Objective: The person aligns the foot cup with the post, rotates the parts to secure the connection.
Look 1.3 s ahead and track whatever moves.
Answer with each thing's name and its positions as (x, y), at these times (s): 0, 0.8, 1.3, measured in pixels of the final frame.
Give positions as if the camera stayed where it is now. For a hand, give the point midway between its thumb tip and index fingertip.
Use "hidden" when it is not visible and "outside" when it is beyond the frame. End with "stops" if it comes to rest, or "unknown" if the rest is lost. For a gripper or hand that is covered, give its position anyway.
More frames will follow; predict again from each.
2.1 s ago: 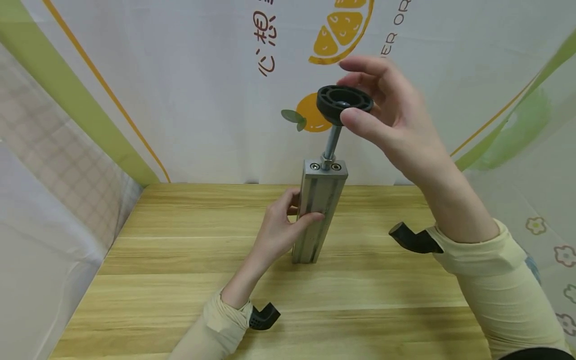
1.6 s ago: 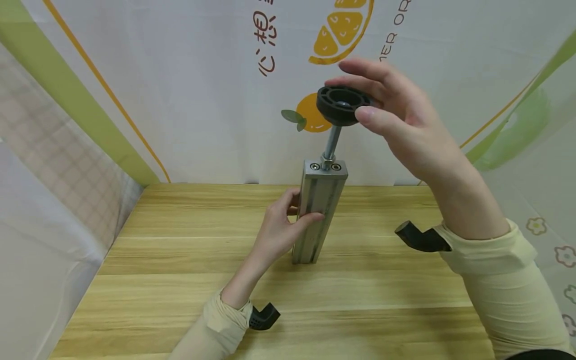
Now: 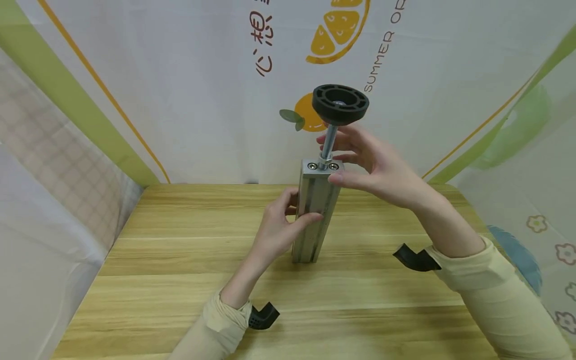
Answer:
left hand: (312, 206) (310, 213) (308, 222)
right hand: (322, 150) (313, 180) (314, 183)

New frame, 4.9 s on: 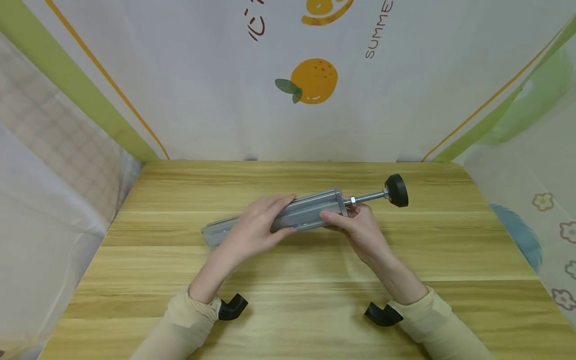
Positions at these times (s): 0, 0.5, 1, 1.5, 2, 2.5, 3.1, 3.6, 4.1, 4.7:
silver aluminum profile post: (275, 219) (276, 220) (276, 220) (276, 220) (273, 218) (262, 217) (257, 226) (257, 230) stops
black foot cup with threaded rod: (392, 191) (393, 191) (392, 192) (392, 194) (391, 193) (381, 197) (372, 216) (367, 223) (365, 228) (364, 231)
left hand: (292, 215) (305, 215) (302, 212) (303, 211) (302, 213) (292, 214) (289, 229) (289, 234) stops
right hand: (319, 208) (319, 208) (320, 208) (321, 208) (322, 214) (353, 198) (370, 200) (365, 213) (364, 219) (362, 223)

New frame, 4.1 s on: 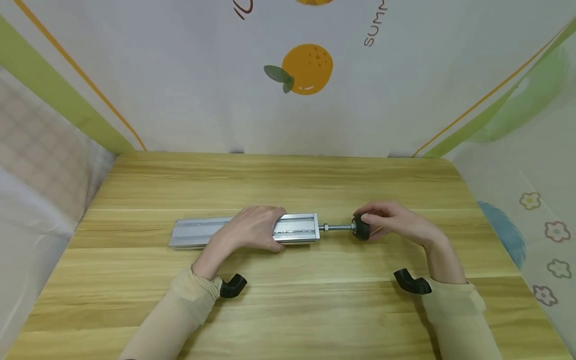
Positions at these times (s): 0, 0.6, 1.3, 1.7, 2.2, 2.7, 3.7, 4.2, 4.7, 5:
right hand: (356, 218) (354, 222) (354, 230) (355, 228) stops

